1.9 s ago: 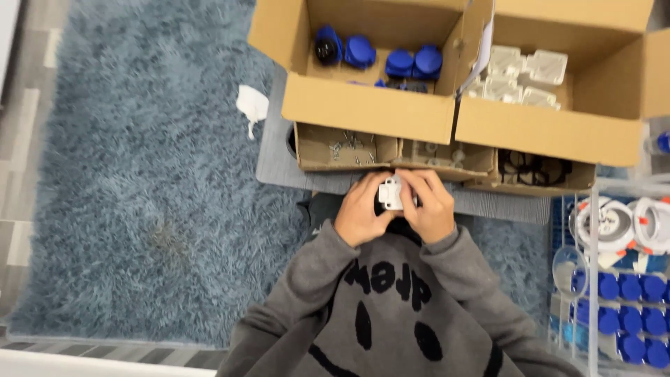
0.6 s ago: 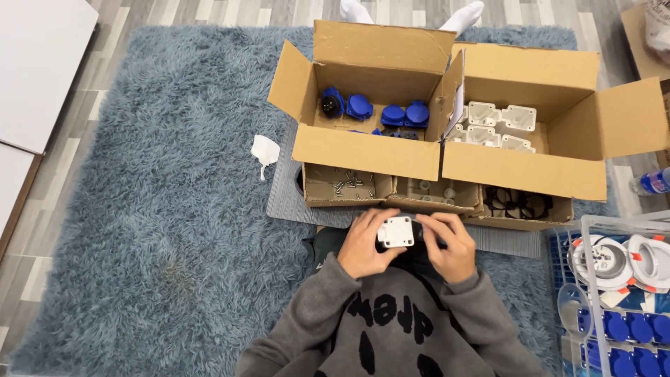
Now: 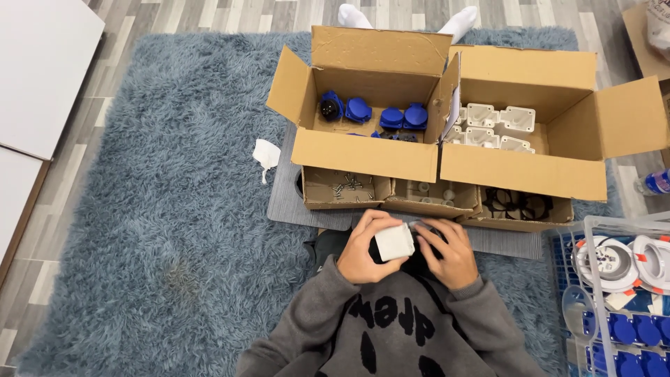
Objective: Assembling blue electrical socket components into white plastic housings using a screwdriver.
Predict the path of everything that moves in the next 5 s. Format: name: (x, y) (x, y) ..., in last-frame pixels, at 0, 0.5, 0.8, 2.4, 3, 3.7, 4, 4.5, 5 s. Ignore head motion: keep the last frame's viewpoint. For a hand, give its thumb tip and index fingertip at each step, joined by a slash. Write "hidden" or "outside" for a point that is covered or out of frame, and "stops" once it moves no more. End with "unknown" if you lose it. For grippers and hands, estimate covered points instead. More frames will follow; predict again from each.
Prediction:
white plastic housing: (394, 242) (419, 240) (557, 140) hidden hidden (557, 137) stops
assembled blue and white socket: hidden hidden hidden hidden hidden (625, 299) (447, 262) (418, 250) (415, 246)
left hand: (404, 258)/(401, 221) (403, 256)/(402, 223) (409, 252)/(407, 227) (423, 230)/(424, 214) (425, 249)/(427, 239) (416, 254)/(416, 239) (413, 257)/(419, 235) (415, 281)/(420, 257) (411, 260)/(413, 235)
right hand: (421, 236)/(417, 227) (418, 260)/(431, 218) (555, 163)/(582, 120) outside (618, 348)/(645, 340) (614, 294)/(628, 269) (466, 259)/(450, 237) (433, 233)/(414, 226) (408, 264)/(421, 223)

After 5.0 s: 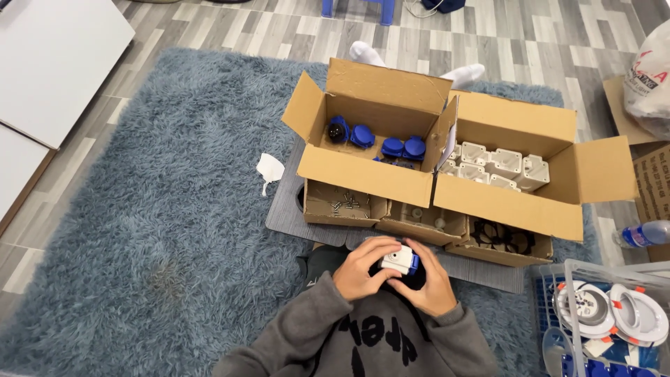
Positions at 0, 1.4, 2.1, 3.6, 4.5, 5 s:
small translucent plug: (396, 254) hidden hidden (392, 253) (384, 241) (397, 236)
left hand: (395, 273)/(399, 248) (390, 261)/(402, 248) (391, 261)/(400, 248) (392, 261)/(398, 247) (381, 246)/(391, 236) (396, 240)/(403, 237)

